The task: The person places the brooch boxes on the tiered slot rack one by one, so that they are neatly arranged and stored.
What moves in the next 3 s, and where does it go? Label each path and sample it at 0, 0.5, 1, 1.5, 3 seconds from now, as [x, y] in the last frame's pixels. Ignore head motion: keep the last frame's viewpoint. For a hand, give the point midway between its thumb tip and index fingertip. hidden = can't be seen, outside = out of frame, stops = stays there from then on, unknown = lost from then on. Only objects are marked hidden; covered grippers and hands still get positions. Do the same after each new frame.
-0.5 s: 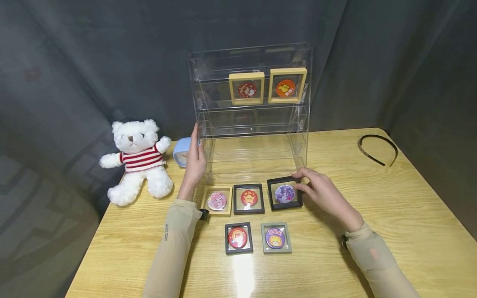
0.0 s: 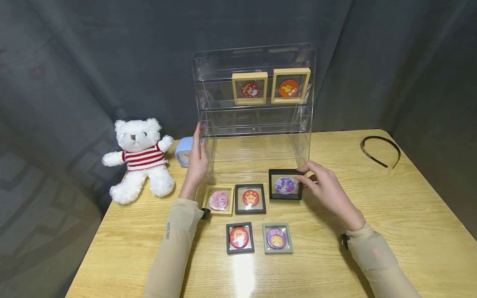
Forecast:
black brooch box with purple badge: [285, 185] [283, 167] [276, 151] [267, 135] [234, 88]
right hand: [302, 177] [302, 161] [295, 145] [286, 127] [251, 75]

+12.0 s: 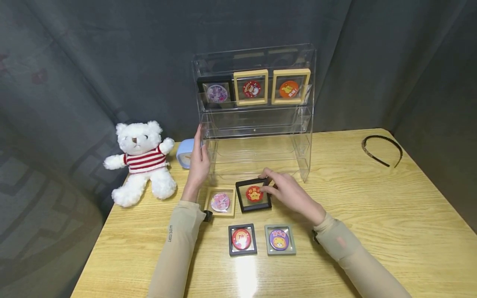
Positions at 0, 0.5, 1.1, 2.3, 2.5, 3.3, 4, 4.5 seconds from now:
black brooch box with red paw badge: [253, 195] [262, 168] [272, 131] [290, 109] [290, 104] [289, 104] [288, 111] [287, 114]
right hand: [262, 186] [274, 158] [289, 123] [306, 97] [306, 93] [303, 92] [301, 99] [299, 104]

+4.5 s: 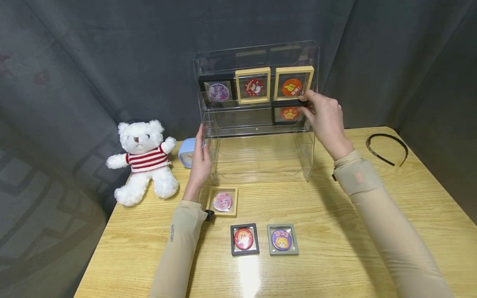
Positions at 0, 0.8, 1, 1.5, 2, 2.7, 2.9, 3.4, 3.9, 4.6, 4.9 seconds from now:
right hand: [302, 103] [304, 101] [304, 102] [306, 101] [300, 108] [266, 141] [256, 154] [238, 180] [234, 199] [237, 200] [239, 200]

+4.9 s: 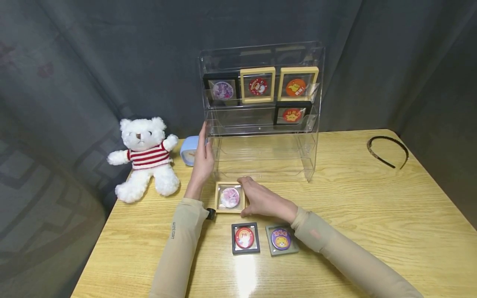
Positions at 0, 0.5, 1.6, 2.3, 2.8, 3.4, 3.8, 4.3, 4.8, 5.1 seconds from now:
yellow brooch box with pink badge: [230, 197] [233, 197] [238, 189] [239, 183] [242, 171] [243, 160] [245, 149] [248, 125] [252, 115] [251, 115]
right hand: [241, 199] [243, 195] [249, 177] [250, 171] [253, 162] [255, 151] [257, 138] [262, 115] [265, 104] [265, 105]

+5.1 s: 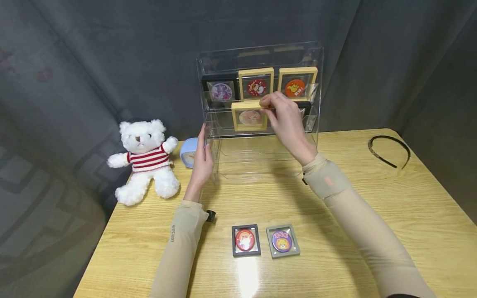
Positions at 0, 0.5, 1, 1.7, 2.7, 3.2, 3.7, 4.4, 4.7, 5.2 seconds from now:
right hand: [263, 106] [266, 106] [267, 111] [267, 109] [282, 121] [292, 149] [295, 171] [286, 208] [284, 227] [286, 242]

